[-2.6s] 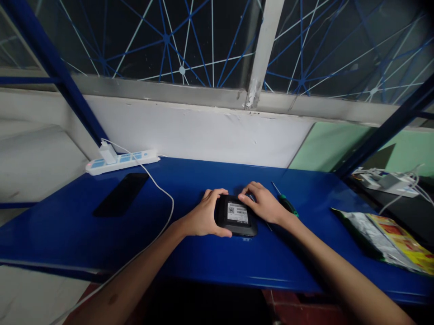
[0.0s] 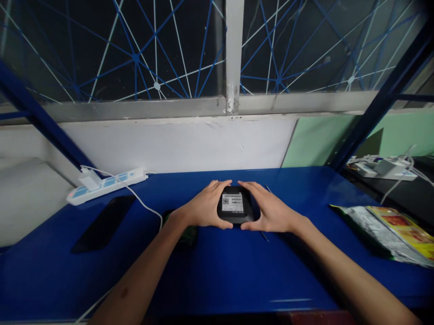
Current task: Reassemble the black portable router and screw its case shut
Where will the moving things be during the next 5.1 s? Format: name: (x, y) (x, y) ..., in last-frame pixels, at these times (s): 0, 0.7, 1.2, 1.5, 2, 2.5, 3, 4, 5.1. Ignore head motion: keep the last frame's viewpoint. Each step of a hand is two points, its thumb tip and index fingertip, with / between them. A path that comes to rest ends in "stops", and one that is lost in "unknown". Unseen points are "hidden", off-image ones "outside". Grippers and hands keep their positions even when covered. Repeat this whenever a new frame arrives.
black router cover with label and metal plate: (235, 205) (234, 207) (231, 203) (229, 198) (227, 195) (229, 197) (229, 202) (241, 226) (243, 234)
small purple screwdriver: (262, 234) (262, 234) (262, 234) (262, 234) (262, 234) (262, 234) (262, 234) (259, 186) (250, 201)
left hand: (231, 230)/(236, 182) (237, 231)/(244, 184) (234, 226)/(232, 181) (229, 222)/(227, 175) (221, 212)/(221, 175) (220, 213)/(222, 178) (224, 222)/(226, 182) (238, 256)/(236, 202) (245, 266)/(238, 212)
right hand: (243, 232)/(237, 183) (239, 235)/(247, 173) (234, 238)/(238, 180) (232, 230)/(239, 178) (228, 220)/(240, 176) (231, 219)/(240, 173) (238, 224)/(239, 176) (259, 180)/(259, 165) (251, 194)/(252, 181)

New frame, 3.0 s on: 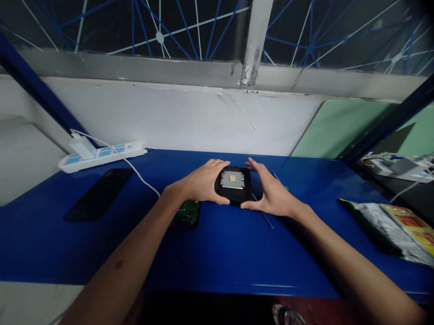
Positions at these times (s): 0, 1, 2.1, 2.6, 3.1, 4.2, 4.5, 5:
black router cover with label and metal plate: (233, 184) (246, 210) (245, 218) stops
small purple screwdriver: (258, 202) (272, 170) (262, 185) (262, 185) (261, 187) (260, 191) (264, 189) (260, 191)
left hand: (227, 204)/(232, 163) (240, 238)/(242, 186) (246, 248)/(242, 196) (244, 249)/(241, 195) (244, 248)/(242, 197) (244, 248)/(242, 199) stops
right hand: (242, 208)/(249, 158) (271, 164)/(273, 147) (261, 178)/(265, 163) (260, 181)/(263, 166) (262, 178)/(265, 170) (264, 183)/(261, 171) (260, 182)/(263, 171) (262, 184)/(262, 175)

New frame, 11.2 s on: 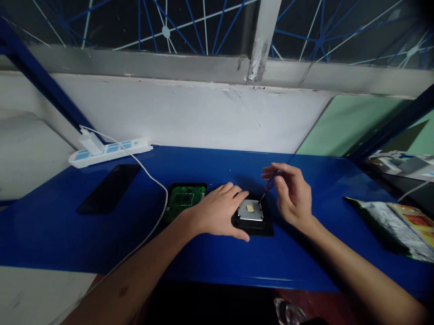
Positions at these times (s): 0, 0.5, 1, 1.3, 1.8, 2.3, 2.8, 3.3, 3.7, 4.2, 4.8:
small purple screwdriver: (269, 185) (269, 186) (269, 186) (269, 186) (269, 186) (269, 186) (270, 186) (273, 179) (271, 173) (269, 176) (278, 183)
left hand: (250, 243)/(249, 194) (249, 244)/(249, 194) (250, 244)/(250, 194) (250, 244)/(250, 194) (251, 244)/(249, 194) (251, 243)/(249, 194) (250, 243)/(249, 194) (250, 246)/(249, 195) (247, 198)/(239, 189) (258, 213)/(254, 195) (255, 203)/(250, 189)
right hand: (275, 179)/(272, 165) (268, 180)/(270, 168) (270, 180)/(270, 169) (279, 178)/(272, 167) (270, 179)/(269, 167) (275, 178)/(270, 167) (279, 177)/(272, 168) (287, 171)/(285, 161) (277, 172)/(277, 162) (278, 171)/(277, 162) (289, 170)/(288, 160)

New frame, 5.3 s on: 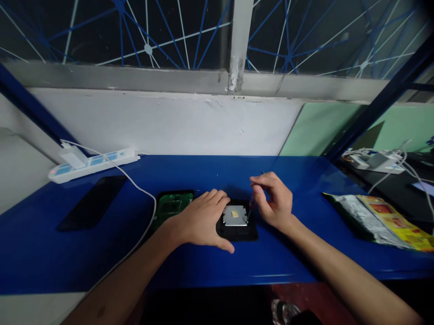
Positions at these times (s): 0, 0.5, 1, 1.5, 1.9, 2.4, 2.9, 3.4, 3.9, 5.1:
right hand: (256, 188)/(251, 180) (253, 190)/(247, 182) (252, 196)/(247, 190) (252, 193)/(253, 185) (254, 195)/(250, 185) (262, 199)/(250, 188) (260, 194)/(251, 186) (255, 199)/(250, 193) (262, 198)/(252, 191) (253, 197)/(250, 189)

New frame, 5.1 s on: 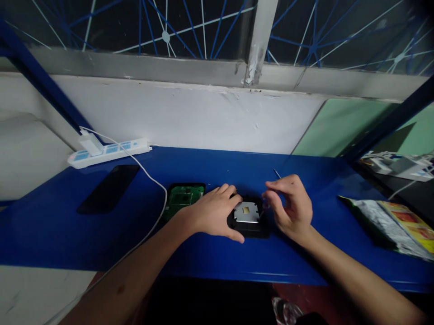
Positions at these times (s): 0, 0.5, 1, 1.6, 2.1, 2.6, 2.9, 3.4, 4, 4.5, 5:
right hand: (269, 194)/(267, 186) (267, 195)/(267, 188) (269, 198)/(266, 187) (278, 199)/(267, 191) (277, 195)/(270, 188) (269, 200)/(267, 191) (270, 195)/(270, 188) (264, 194)/(264, 182) (273, 196)/(267, 185) (278, 192)/(268, 180) (275, 190)/(271, 170)

